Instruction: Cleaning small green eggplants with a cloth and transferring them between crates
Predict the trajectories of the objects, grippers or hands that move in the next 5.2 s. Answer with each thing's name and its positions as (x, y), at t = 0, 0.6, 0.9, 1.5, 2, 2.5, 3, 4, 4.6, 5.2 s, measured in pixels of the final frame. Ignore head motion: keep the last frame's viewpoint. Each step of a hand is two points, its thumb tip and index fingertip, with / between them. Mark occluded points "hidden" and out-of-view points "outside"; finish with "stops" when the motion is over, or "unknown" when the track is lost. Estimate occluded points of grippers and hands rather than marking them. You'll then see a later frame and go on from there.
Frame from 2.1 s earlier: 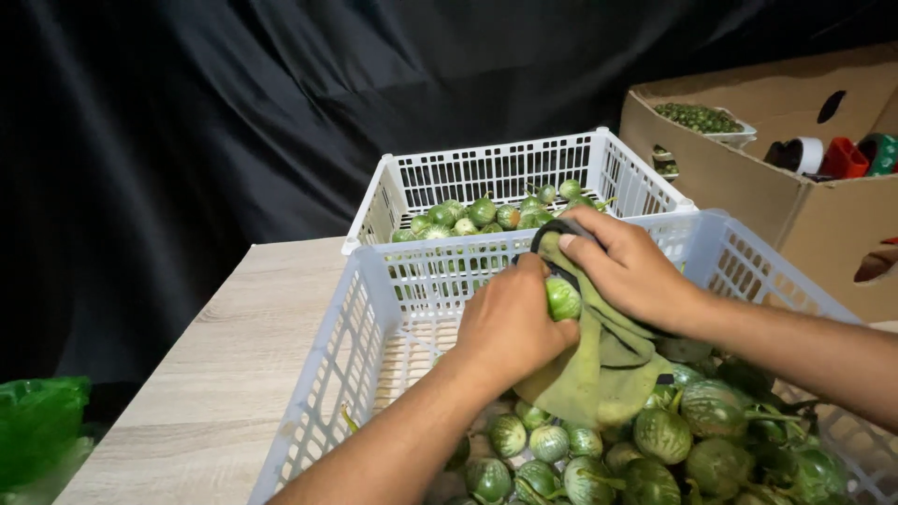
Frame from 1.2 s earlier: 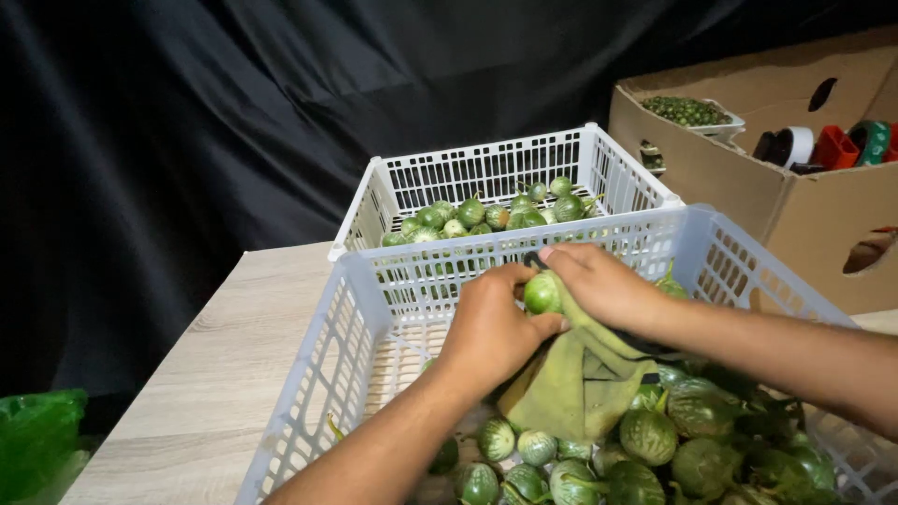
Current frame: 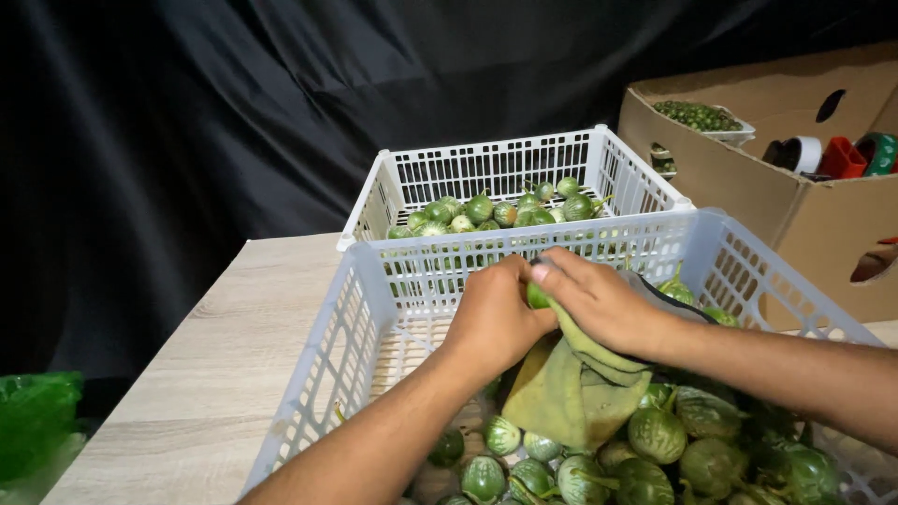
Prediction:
yellow-green cloth with dark trim: (578, 383) (579, 385) (582, 374) (576, 370) (578, 365) (577, 367) (585, 359) (582, 373) (574, 398) (579, 396)
small round green eggplant: (537, 295) (537, 291) (549, 288) (532, 279) (548, 278) (539, 276) (575, 276) (528, 257) (482, 231) (543, 203)
left hand: (557, 308)/(535, 289) (562, 311)/(532, 295) (554, 315)/(548, 265) (551, 286)/(520, 278) (552, 308)/(536, 253) (550, 306)/(516, 262) (574, 315)/(546, 257) (539, 287)/(495, 249) (487, 242)/(447, 217) (539, 218)/(517, 209)
right hand: (546, 272)/(532, 277) (544, 266)/(524, 273) (565, 250)/(551, 268) (549, 252)/(521, 238) (568, 245)/(549, 250) (538, 255)/(518, 242) (559, 231)/(543, 247) (546, 246)/(540, 301) (519, 367)/(519, 356) (527, 378)/(549, 349)

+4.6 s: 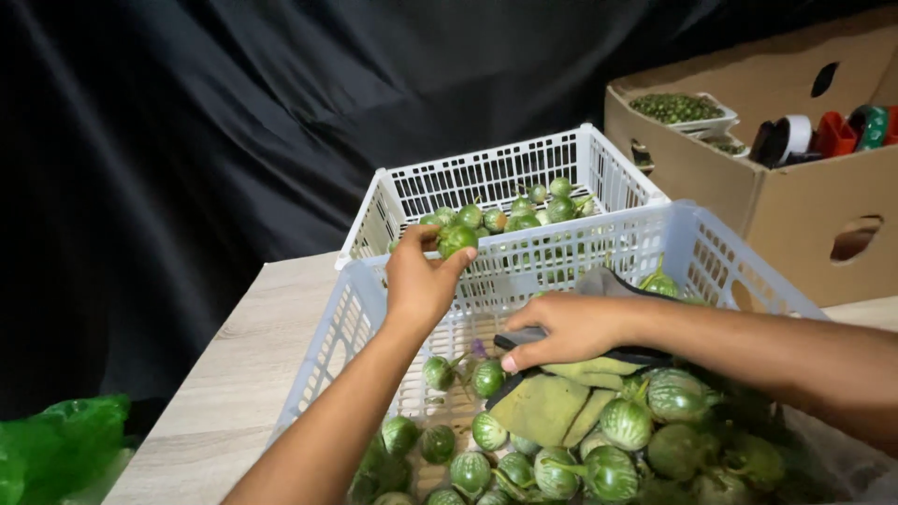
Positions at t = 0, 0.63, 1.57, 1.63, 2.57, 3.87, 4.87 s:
yellow-green cloth with dark trim: (561, 393) (567, 391) (566, 395) (570, 426) (553, 417) (572, 332) (570, 340)
small round green eggplant: (457, 243) (514, 213) (501, 218) stops
small round green eggplant: (439, 372) hidden hidden hidden hidden (484, 260) (521, 264)
left hand: (474, 250)/(437, 229) (528, 221)/(506, 214) (552, 339)/(533, 338) (625, 386)/(605, 393) (622, 334)/(591, 334) (508, 281)/(484, 256) (538, 282)/(513, 263)
right hand: (506, 366)/(510, 356) (515, 377)/(539, 348) (542, 366)/(538, 353) (542, 364)/(533, 350) (643, 359)/(683, 342) (550, 237)/(547, 256) (536, 222)/(523, 259)

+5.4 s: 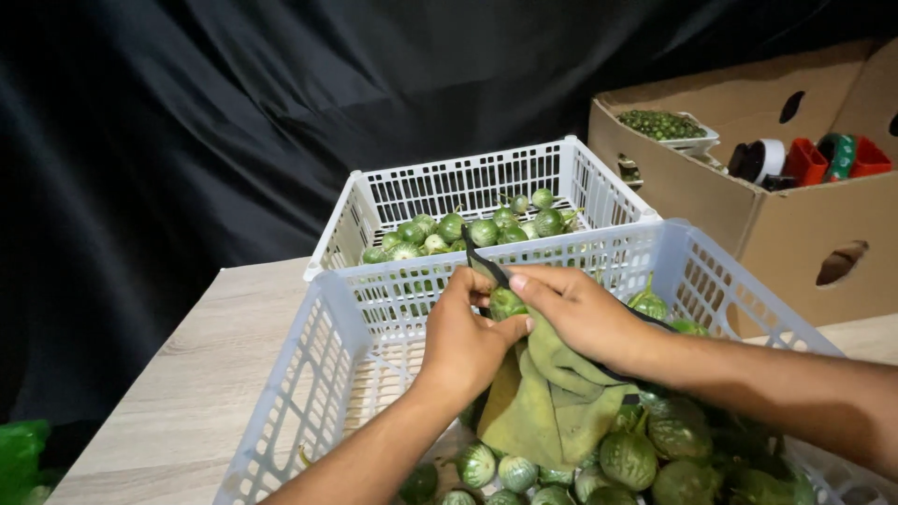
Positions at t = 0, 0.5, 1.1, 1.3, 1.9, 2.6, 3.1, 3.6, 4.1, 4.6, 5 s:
yellow-green cloth with dark trim: (553, 389) (555, 398) (559, 394) (556, 384) (572, 405) (566, 397) (560, 400) (568, 398) (559, 392) (560, 395) (564, 401)
small round green eggplant: (507, 302) (517, 310) (530, 304) (523, 303) (533, 330) (534, 315) (518, 317) (531, 324) (541, 321) (522, 319) (540, 342)
left hand: (529, 321)/(494, 293) (537, 325)/(499, 305) (545, 330)/(516, 292) (540, 330)/(504, 298) (544, 354)/(524, 320) (547, 346)/(527, 293) (537, 339)/(507, 322) (548, 340)/(526, 309) (541, 329)/(537, 292) (539, 342)/(505, 309) (543, 369)/(539, 316)
right hand: (520, 279)/(493, 268) (532, 275)/(518, 296) (540, 263)/(523, 279) (543, 257)/(521, 267) (537, 287)/(523, 305) (539, 274)/(531, 294) (513, 288)/(496, 295) (532, 283)/(531, 305) (531, 273)/(525, 298) (529, 276)/(521, 295) (530, 285)/(534, 312)

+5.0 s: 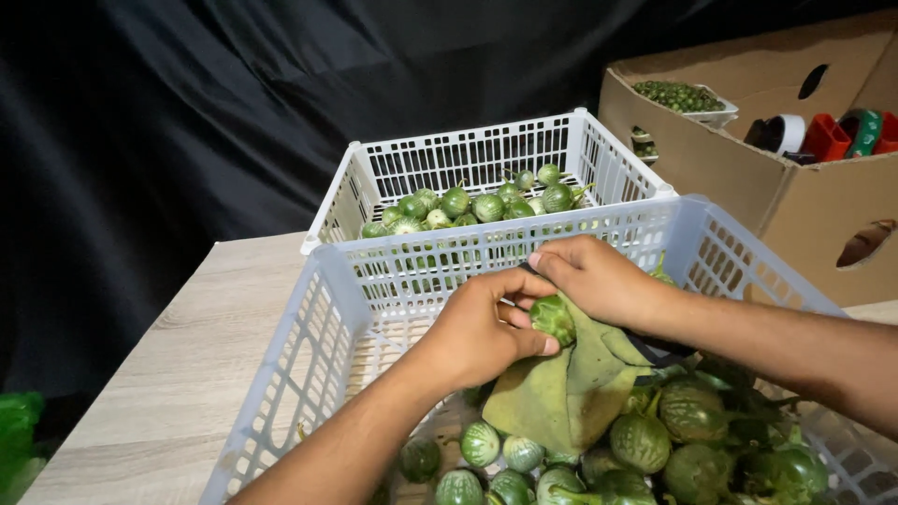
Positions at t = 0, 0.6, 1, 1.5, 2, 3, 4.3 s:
yellow-green cloth with dark trim: (572, 379) (574, 375) (566, 364) (572, 370) (572, 372) (574, 375) (572, 333)
small round green eggplant: (551, 318) (543, 309) (528, 288) (544, 297) (540, 298) (547, 306) (520, 297)
left hand: (554, 346)/(550, 292) (554, 337)/(540, 286) (529, 292)/(524, 262) (558, 326)/(534, 276) (561, 324)/(530, 280) (569, 336)/(539, 285) (533, 312)/(508, 292)
right hand: (540, 260)/(543, 288) (543, 254)/(546, 283) (539, 249)/(534, 270) (547, 250)/(534, 272) (540, 248)/(536, 274) (543, 250)/(540, 278) (546, 225)/(543, 220)

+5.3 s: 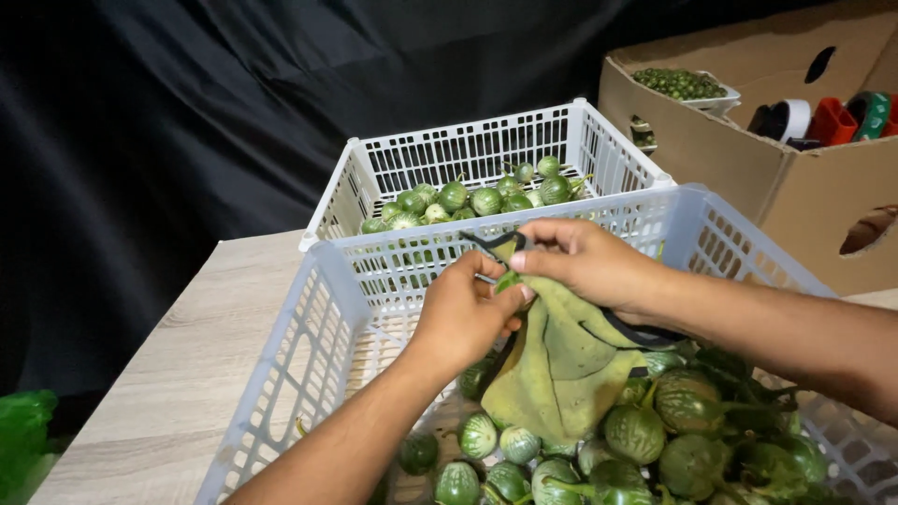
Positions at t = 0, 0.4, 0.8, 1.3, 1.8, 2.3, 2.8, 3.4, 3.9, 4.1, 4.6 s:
small round green eggplant: (509, 283) (518, 283) (517, 275) (502, 266) (527, 267) (537, 266) (523, 272) (534, 264) (534, 285) (548, 282) (508, 242)
left hand: (526, 293)/(504, 282) (529, 291)/(506, 280) (513, 253)/(505, 269) (515, 266)/(507, 276) (538, 272)/(520, 259) (545, 283)/(524, 250) (510, 255)/(515, 271) (540, 277)/(519, 258) (545, 311)/(534, 265) (555, 309)/(546, 258) (522, 267)/(490, 234)
right hand: (521, 254)/(515, 248) (518, 247)/(519, 243) (524, 224)/(512, 213) (518, 238)/(490, 236) (535, 229)/(512, 248) (531, 224)/(517, 254) (542, 230)/(515, 238) (543, 217)/(524, 236) (526, 239)/(513, 270) (535, 238)/(530, 265) (532, 217)/(521, 253)

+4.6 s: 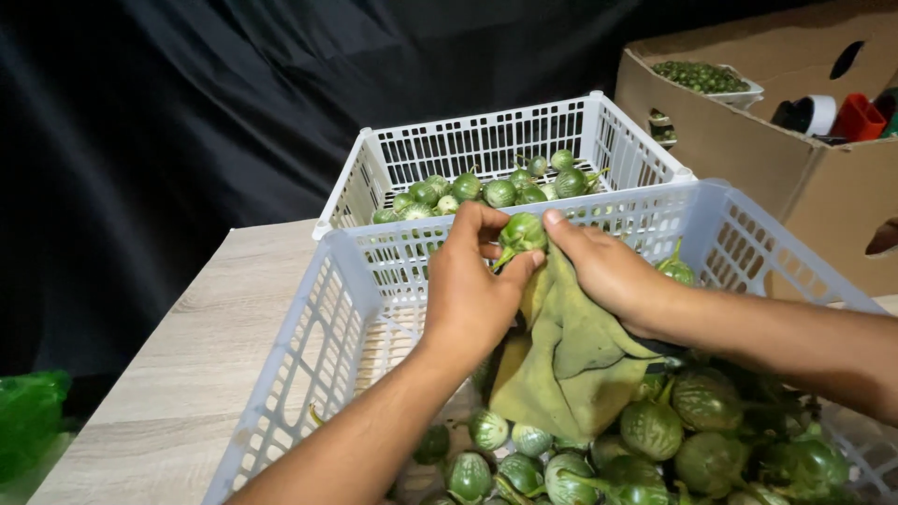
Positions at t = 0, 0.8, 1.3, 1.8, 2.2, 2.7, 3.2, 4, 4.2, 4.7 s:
yellow-green cloth with dark trim: (572, 351) (580, 359) (580, 359) (574, 358) (572, 359) (569, 340) (579, 361) (569, 344) (575, 364) (595, 374)
small round green eggplant: (523, 236) (563, 275) (576, 266) (554, 248) (545, 245) (533, 237) (549, 263) (524, 223) (502, 231) (462, 164)
left hand: (536, 262)/(504, 227) (569, 311)/(555, 261) (583, 297)/(556, 251) (563, 277)/(536, 236) (555, 276)/(523, 238) (533, 263)/(510, 223) (549, 291)/(535, 245) (523, 248)/(501, 213) (502, 245)/(480, 216) (467, 169)/(453, 158)
right hand: (547, 211)/(533, 248) (547, 213)/(536, 247) (552, 208)/(545, 243) (557, 204)/(549, 247) (550, 206)/(542, 248) (566, 189)/(548, 226) (553, 207)/(525, 251) (549, 193)/(535, 235) (517, 268)/(490, 303) (502, 400)/(516, 387)

